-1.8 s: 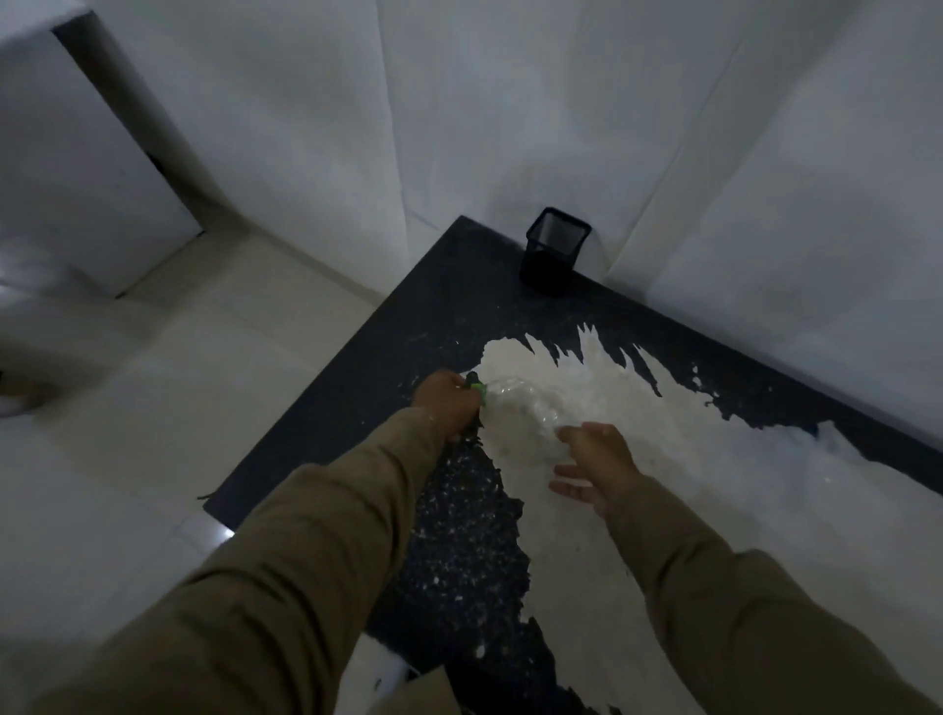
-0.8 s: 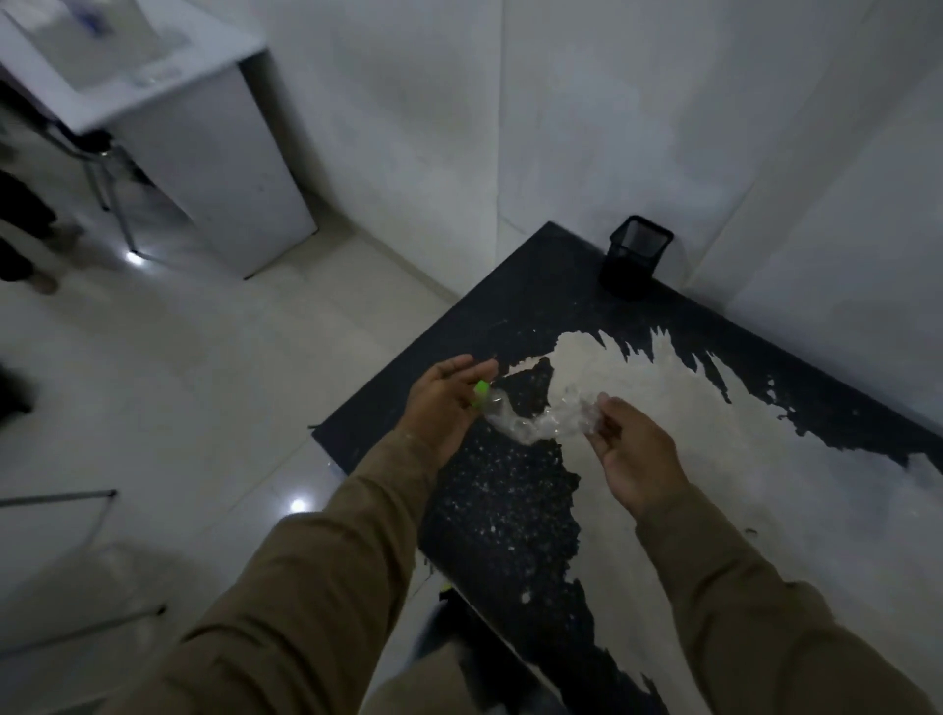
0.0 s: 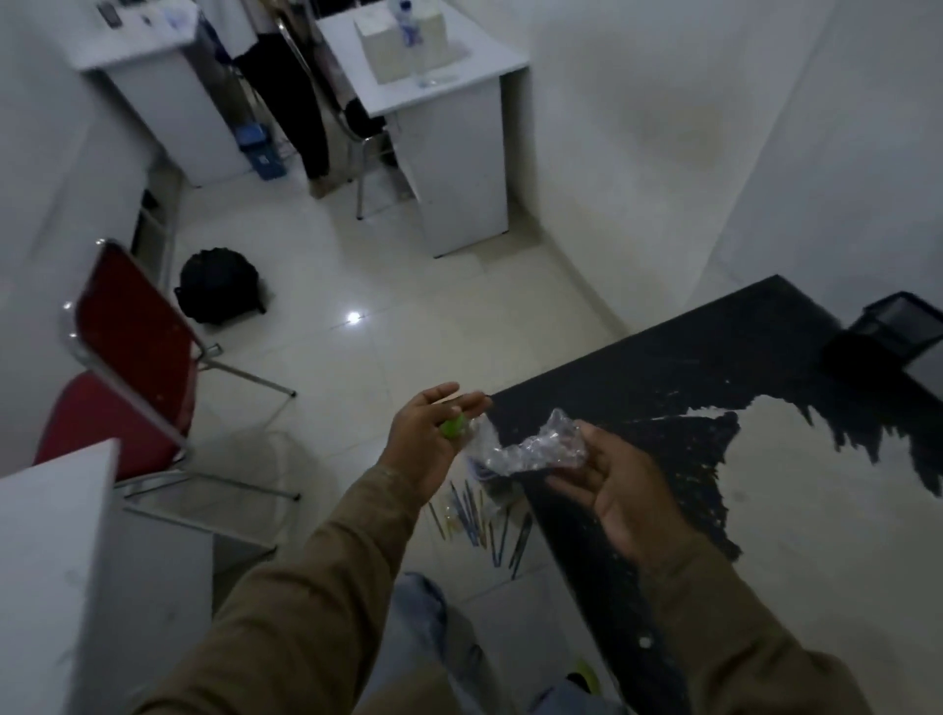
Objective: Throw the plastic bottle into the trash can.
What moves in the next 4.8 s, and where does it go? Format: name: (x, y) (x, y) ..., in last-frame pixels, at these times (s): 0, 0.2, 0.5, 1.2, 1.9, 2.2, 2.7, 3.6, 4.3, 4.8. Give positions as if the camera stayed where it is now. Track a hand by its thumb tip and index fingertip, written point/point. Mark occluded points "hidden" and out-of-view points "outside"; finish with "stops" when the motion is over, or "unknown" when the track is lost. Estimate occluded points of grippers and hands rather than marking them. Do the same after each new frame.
crushed clear bottle with green cap: (516, 451) (453, 472) (426, 491) (449, 530) (496, 461) (502, 463) (498, 461) hidden hidden hidden
crushed clear bottle with white cap: hidden hidden hidden hidden (473, 500) (473, 500) (473, 500) (473, 500) (478, 499) (494, 505)
left hand: (454, 412)/(458, 388) (387, 430)/(400, 415) (378, 444)/(390, 438) (404, 520)/(411, 508) (456, 436)/(458, 440) (463, 418)/(458, 428) stops
right hand: (580, 428)/(562, 427) (491, 450)/(485, 446) (439, 478)/(444, 472) (456, 547)/(454, 538) (483, 472)/(489, 467) (486, 472)/(489, 463) (482, 467)/(485, 460) (496, 469)/(494, 465) (475, 500)/(484, 488) (482, 510)/(484, 507)

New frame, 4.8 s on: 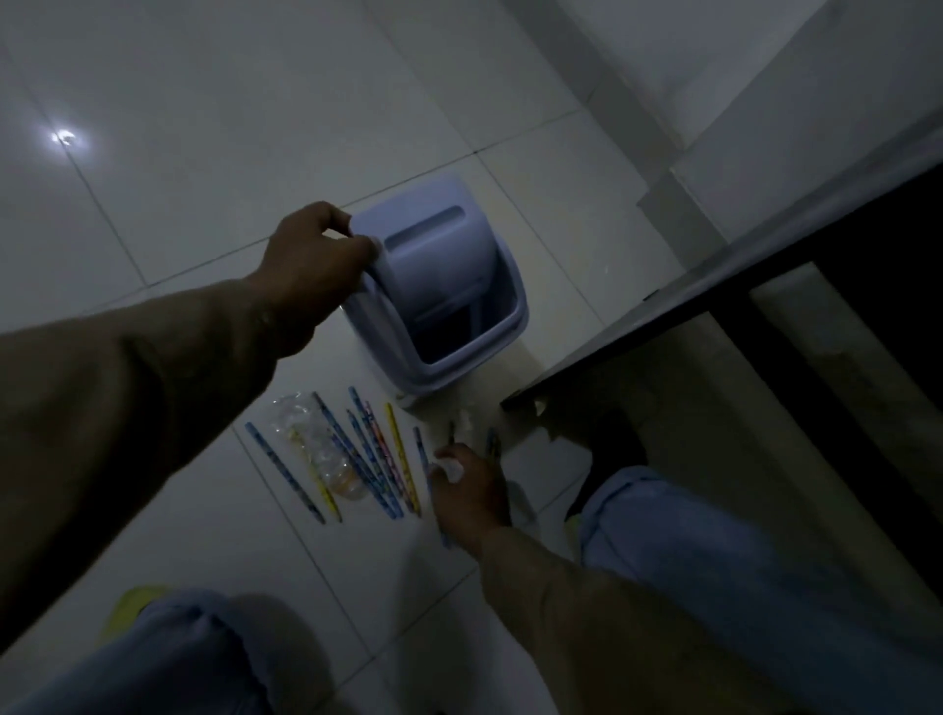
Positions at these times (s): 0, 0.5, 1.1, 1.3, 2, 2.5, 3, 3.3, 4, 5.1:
crushed clear bottle with white cap: (458, 450) (551, 483) (489, 316) (465, 318) hidden hidden hidden hidden hidden hidden
crushed clear bottle with orange cap: (320, 447) (320, 447) (320, 447) (320, 447) (320, 447) (307, 455) (456, 495) (559, 409) (492, 317) hidden
right hand: (430, 467)/(431, 456) (507, 528)/(569, 492) (495, 349)/(491, 274) (474, 348)/(464, 277) (348, 525)/(368, 498) (339, 488)/(352, 472) (483, 508)/(492, 486) (597, 434)/(621, 419) (523, 331)/(557, 290) (506, 325)/(497, 261)

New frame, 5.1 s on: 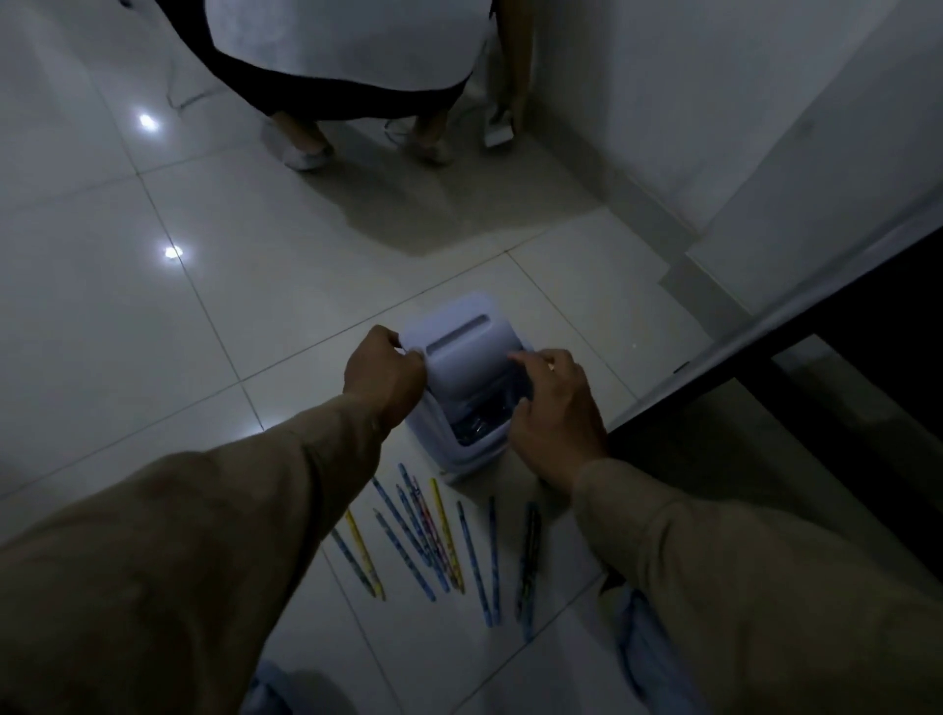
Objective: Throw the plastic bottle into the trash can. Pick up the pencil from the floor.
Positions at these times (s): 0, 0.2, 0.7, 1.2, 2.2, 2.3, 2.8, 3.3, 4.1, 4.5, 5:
lavender trash can swing lid: (464, 348) (464, 359) (467, 371) (469, 373) (479, 371) stops
left hand: (417, 345)/(406, 347) (411, 342)/(407, 363) (412, 349)/(407, 369) (419, 352)/(403, 356) (311, 706)/(314, 706) (308, 692)/(311, 697) (350, 595)/(348, 605) (379, 538)/(351, 558) (376, 522)/(378, 529) (380, 543)/(379, 511) (346, 515)/(356, 516)
right hand: (525, 407)/(515, 355) (507, 387)/(504, 335) (491, 386)/(502, 334) (490, 390)/(503, 338) (458, 648)/(449, 635) (446, 653)/(436, 642) (475, 603)/(474, 591) (437, 576)/(439, 566) (407, 583)/(405, 566) (414, 589)/(398, 593) (420, 598)/(414, 603)

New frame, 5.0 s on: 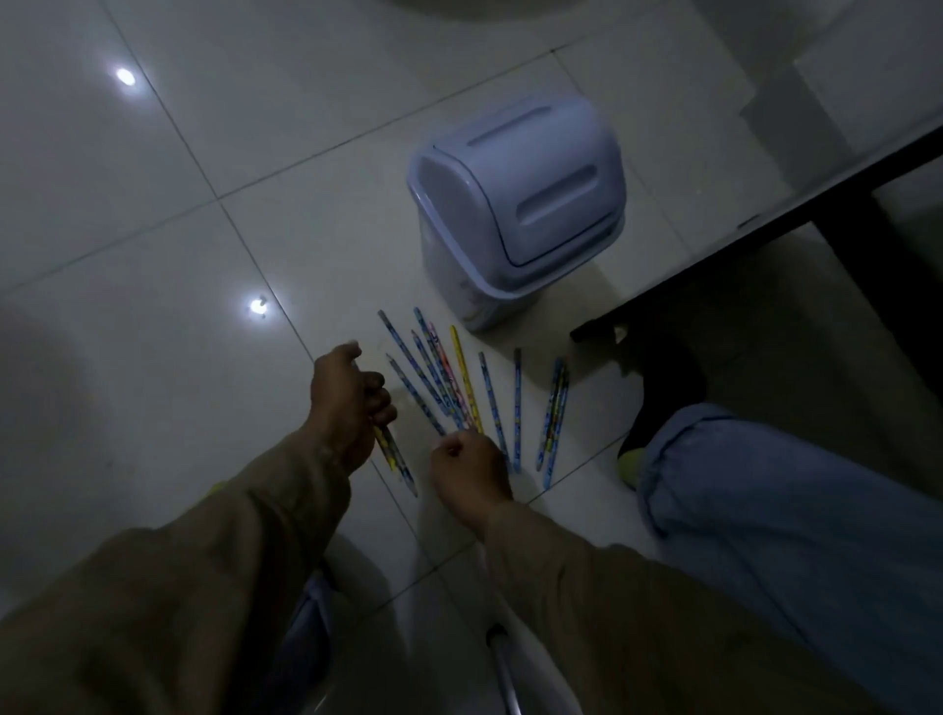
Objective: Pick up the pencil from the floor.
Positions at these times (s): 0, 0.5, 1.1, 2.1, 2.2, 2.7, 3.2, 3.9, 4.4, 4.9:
bunch of colorful pencils: (443, 376) (364, 403) (368, 405) (420, 381) (425, 388) (406, 435) (402, 419) (393, 404) stops
left hand: (357, 352)/(368, 354) (355, 356)/(369, 359) (363, 361)/(379, 364) (415, 312)/(423, 357) (426, 312)/(428, 359) (432, 388)/(435, 412) (417, 371)/(404, 392) (403, 357)/(401, 379) stops
right hand: (440, 443)/(432, 448) (429, 403)/(445, 370) (425, 400)/(435, 395) (468, 422)/(471, 406) (502, 424)/(476, 424) (393, 292)/(394, 258) (487, 425)/(510, 413) (465, 403)/(481, 394) (471, 400)/(473, 397) (466, 423)/(469, 405)

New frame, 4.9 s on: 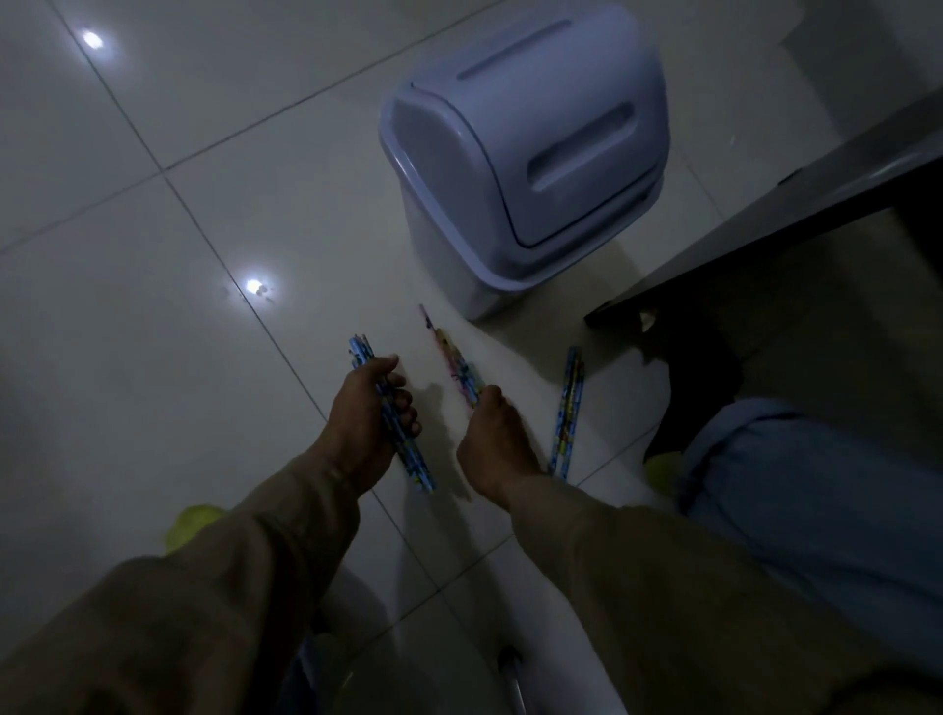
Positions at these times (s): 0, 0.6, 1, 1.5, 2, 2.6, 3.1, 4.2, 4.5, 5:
bunch of colorful pencils: (392, 414) (401, 398) (406, 403) (447, 521) (438, 424) (434, 426) (445, 440) (462, 384) (455, 413) (457, 457)
left hand: (399, 360)/(402, 386) (398, 315)/(402, 350) (439, 325)/(423, 372) (468, 411)/(475, 417) (458, 364)/(461, 361) (455, 373)/(452, 376) (455, 356)/(454, 393) (486, 304)/(470, 349) (507, 339)/(481, 363) (510, 372)/(492, 398)
right hand: (476, 424)/(479, 402) (488, 428)/(486, 413) (490, 411)/(429, 432) (377, 357)/(392, 370) (560, 491)/(560, 481) (564, 407)/(577, 414) (530, 411)/(518, 408) (562, 397)/(490, 402) (543, 363)/(524, 347) (541, 338)/(514, 316)

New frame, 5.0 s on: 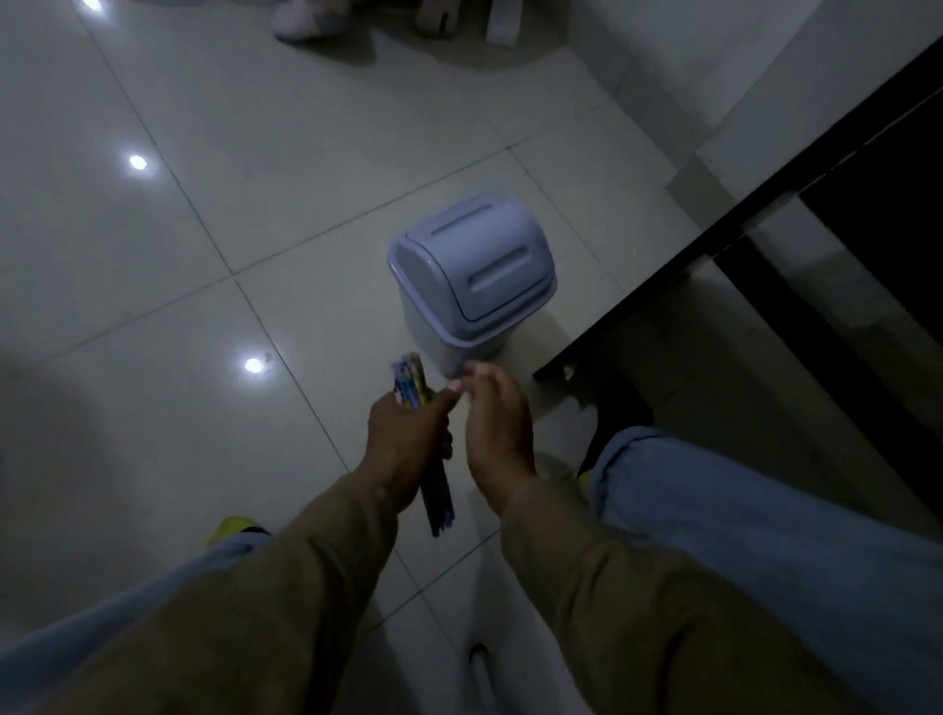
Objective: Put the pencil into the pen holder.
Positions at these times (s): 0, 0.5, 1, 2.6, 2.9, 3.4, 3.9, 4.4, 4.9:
bunch of colorful pencils: (424, 444) (466, 366) hidden hidden hidden hidden hidden hidden hidden
left hand: (457, 391)/(447, 408) (493, 225)/(514, 242) unknown
right hand: (473, 369)/(461, 359) (537, 429)/(442, 442) unknown

